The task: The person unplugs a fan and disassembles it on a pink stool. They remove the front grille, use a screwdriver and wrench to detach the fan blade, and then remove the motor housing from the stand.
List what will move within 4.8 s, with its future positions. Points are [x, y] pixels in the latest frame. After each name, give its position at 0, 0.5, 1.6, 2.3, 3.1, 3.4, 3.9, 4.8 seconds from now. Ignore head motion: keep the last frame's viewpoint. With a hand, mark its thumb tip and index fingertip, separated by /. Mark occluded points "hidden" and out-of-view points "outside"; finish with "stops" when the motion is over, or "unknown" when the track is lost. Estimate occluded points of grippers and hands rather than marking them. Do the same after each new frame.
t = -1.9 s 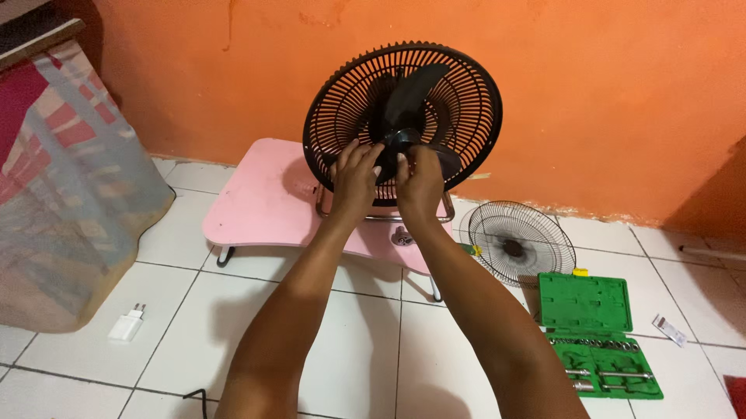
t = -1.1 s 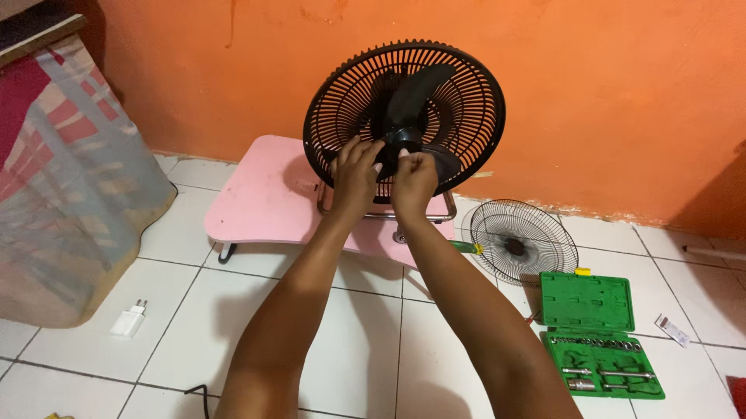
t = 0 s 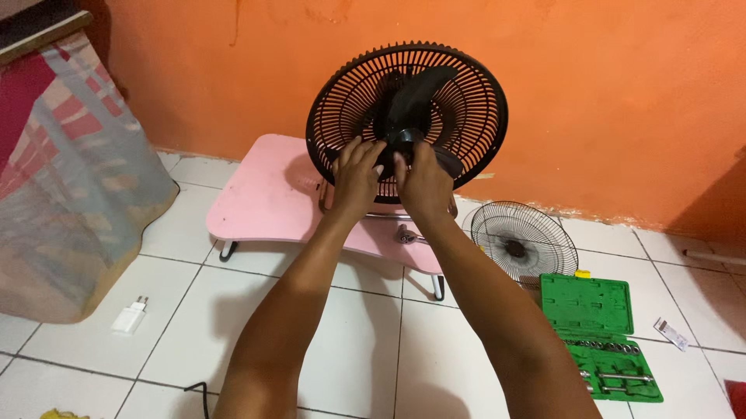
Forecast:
green-handled ratchet wrench: [424, 240] [424, 240] [424, 240] [424, 240] [424, 240] [424, 240] [437, 242] [513, 313]
left hand: [378, 170]/[382, 143] [379, 170]/[381, 143] [382, 169]/[379, 141] [385, 167]/[389, 148] [389, 165]/[400, 149] [393, 165]/[401, 146] [404, 184]/[412, 166] [500, 284]/[508, 273]
right hand: [400, 157]/[413, 156] [399, 159]/[412, 157] [396, 158]/[408, 157] [394, 156]/[408, 155] [401, 157]/[409, 162] [401, 150]/[407, 153] [424, 203]/[421, 200] [493, 309]/[499, 319]

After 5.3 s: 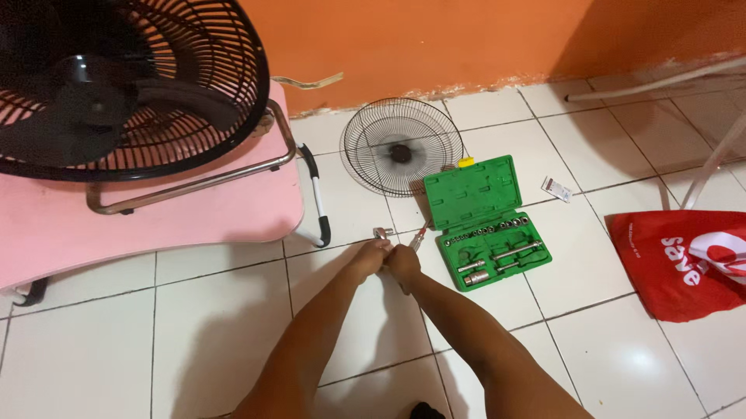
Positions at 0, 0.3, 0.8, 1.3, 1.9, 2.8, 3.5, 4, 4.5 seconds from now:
black three-blade fan propeller: [91, 93] [91, 93] [91, 93] [91, 93] [91, 93] [91, 93] [95, 75] [89, 78] [73, 79]
green-handled ratchet wrench: [392, 258] [374, 258] stops
small metal nut: hidden [383, 245] [352, 193] [120, 204] outside outside stops
left hand: [388, 250]/[390, 246] [383, 248]/[388, 242] [351, 190]/[357, 189] [145, 192]/[152, 187] outside outside outside outside outside
right hand: [386, 262]/[392, 265] [386, 250]/[384, 253] [353, 195]/[354, 187] [128, 206]/[124, 192] [61, 239]/[59, 243] [78, 121]/[76, 37] [68, 116]/[126, 48] [53, 109]/[124, 51] [44, 111]/[95, 59]

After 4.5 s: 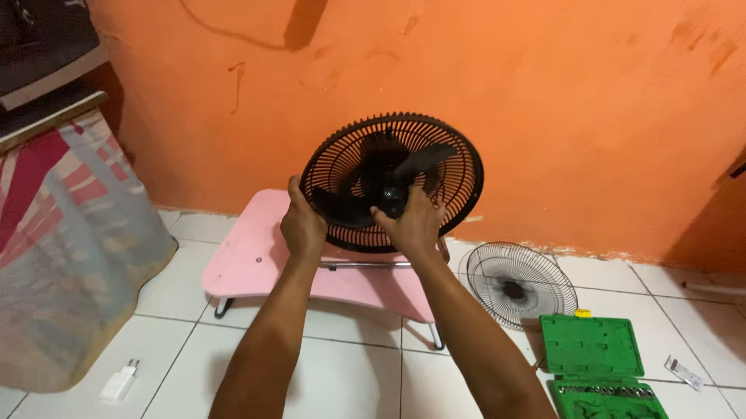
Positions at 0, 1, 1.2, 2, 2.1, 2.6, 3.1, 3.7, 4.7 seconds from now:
black three-blade fan propeller: [393, 197] [393, 202] [393, 201] [393, 204] [393, 204] [397, 209] [411, 239] [513, 260] [524, 294]
left hand: [316, 205]/[292, 173] [369, 189]/[381, 178] [373, 185]/[401, 158] [380, 183]/[401, 156] [382, 182]/[402, 156] [385, 185]/[403, 159] [372, 200]/[397, 175] [481, 259]/[461, 234] [507, 270]/[504, 251]
right hand: [375, 209]/[408, 190] [376, 214]/[408, 195] [376, 216]/[407, 197] [378, 218]/[404, 201] [378, 219]/[404, 202] [378, 226]/[407, 207] [391, 253]/[417, 232] [509, 261]/[516, 257] [519, 310]/[518, 308]

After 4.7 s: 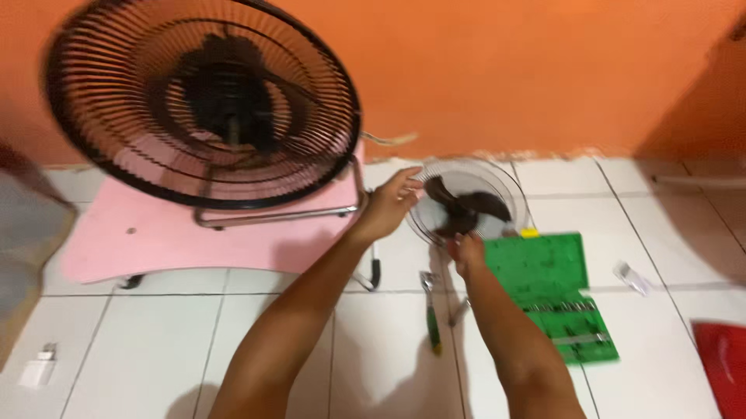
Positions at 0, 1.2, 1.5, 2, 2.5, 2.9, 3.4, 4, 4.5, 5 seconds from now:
black three-blade fan propeller: [459, 212] [420, 216] stops
black plastic locking ring: [232, 112] [219, 94] [225, 94] [217, 103] [204, 95] [190, 102] [222, 101] [221, 99] [218, 101] [193, 104]
black plastic rear fan grille: [210, 101] [211, 103] [212, 102] [198, 106] [192, 102] [192, 107] [187, 111] [168, 108] stops
left hand: [417, 196]/[416, 172] [87, 166]/[37, 111] [94, 162]/[44, 110] [73, 162]/[29, 102] [76, 162]/[30, 103] [87, 159]/[30, 105] [84, 166]/[31, 106] [174, 157]/[157, 108] [192, 156]/[182, 105] [180, 148]/[158, 97]
right hand: [456, 228]/[456, 225] [177, 107]/[225, 93] [194, 107]/[241, 93] [192, 125]/[228, 98] [175, 112]/[210, 87] [163, 133]/[173, 104] [205, 113]/[236, 99] [259, 106]/[247, 117] [250, 102]/[239, 104] [268, 121]/[271, 109]

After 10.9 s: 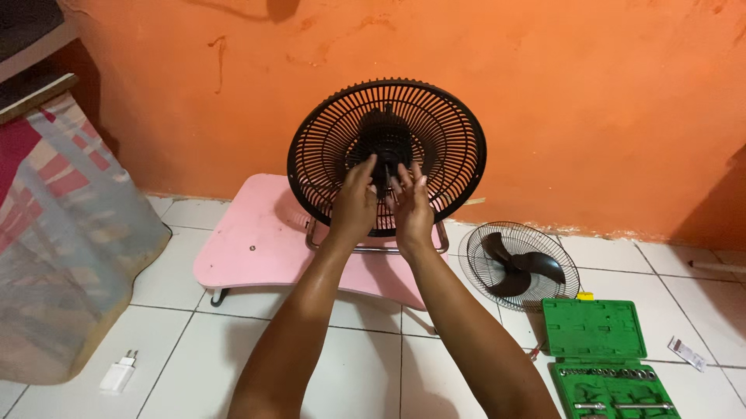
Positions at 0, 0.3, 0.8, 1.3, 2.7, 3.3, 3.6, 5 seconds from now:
black plastic locking ring: [387, 161] [388, 162] [389, 172] [411, 194] hidden [551, 293] stops
black plastic rear fan grille: [387, 157] [387, 157] [387, 157] [387, 157] [387, 157] [387, 157] [387, 157] [432, 187]
left hand: [370, 191]/[372, 156] [368, 194]/[369, 158] [371, 185]/[375, 159] [391, 200]/[400, 170] [528, 265]/[531, 241] [497, 204]/[504, 178] [387, 169]/[385, 148] [339, 170]/[332, 168]
right hand: [428, 179]/[415, 163] [429, 178]/[416, 162] [413, 179]/[411, 167] [421, 196]/[419, 182] [526, 297]/[530, 283] [500, 208]/[503, 191] [442, 192]/[456, 171] [527, 211]/[515, 215]

